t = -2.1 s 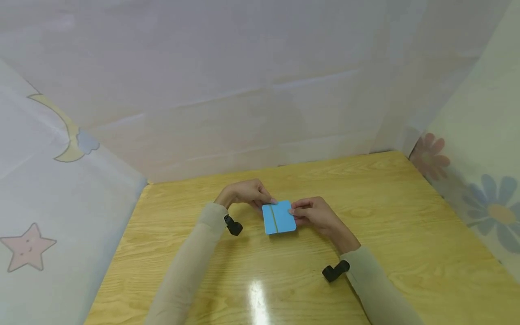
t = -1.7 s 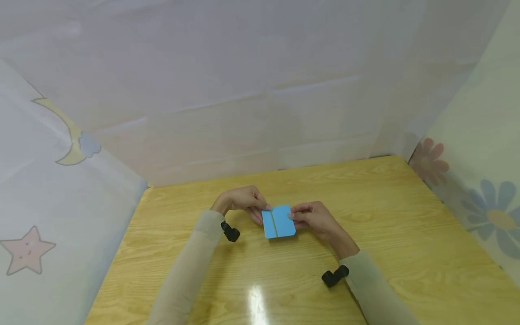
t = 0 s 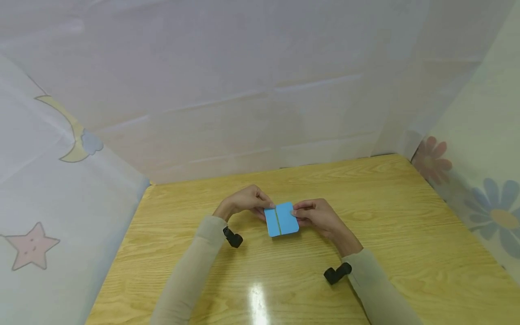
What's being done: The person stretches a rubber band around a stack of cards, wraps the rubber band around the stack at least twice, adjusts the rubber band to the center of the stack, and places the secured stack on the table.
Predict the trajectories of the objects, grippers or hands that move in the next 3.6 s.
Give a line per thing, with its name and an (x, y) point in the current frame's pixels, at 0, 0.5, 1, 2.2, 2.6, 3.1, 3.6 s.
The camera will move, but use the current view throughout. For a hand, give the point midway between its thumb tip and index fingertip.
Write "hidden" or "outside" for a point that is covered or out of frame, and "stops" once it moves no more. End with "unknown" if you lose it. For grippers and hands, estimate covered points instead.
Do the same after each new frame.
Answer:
stack of blue cards: (281, 219) (282, 219) (282, 218) (287, 212) (287, 207) stops
yellow-brown rubber band: (278, 221) (278, 220) (279, 219) (284, 212) (285, 206) stops
left hand: (279, 210) (281, 209) (284, 207) (279, 207) (285, 219) (289, 218) (289, 216)
right hand: (298, 212) (298, 211) (299, 211) (304, 206) (306, 202) stops

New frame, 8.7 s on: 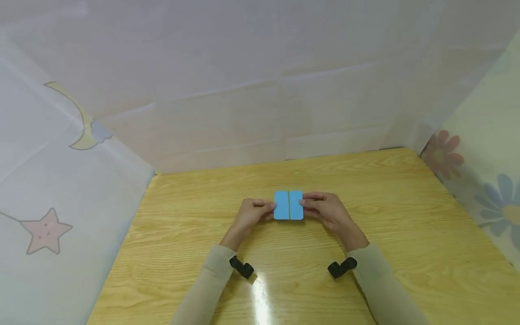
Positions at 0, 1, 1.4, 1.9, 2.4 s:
left hand: (281, 206) (282, 215) stops
right hand: (307, 200) (307, 207) (304, 209) stops

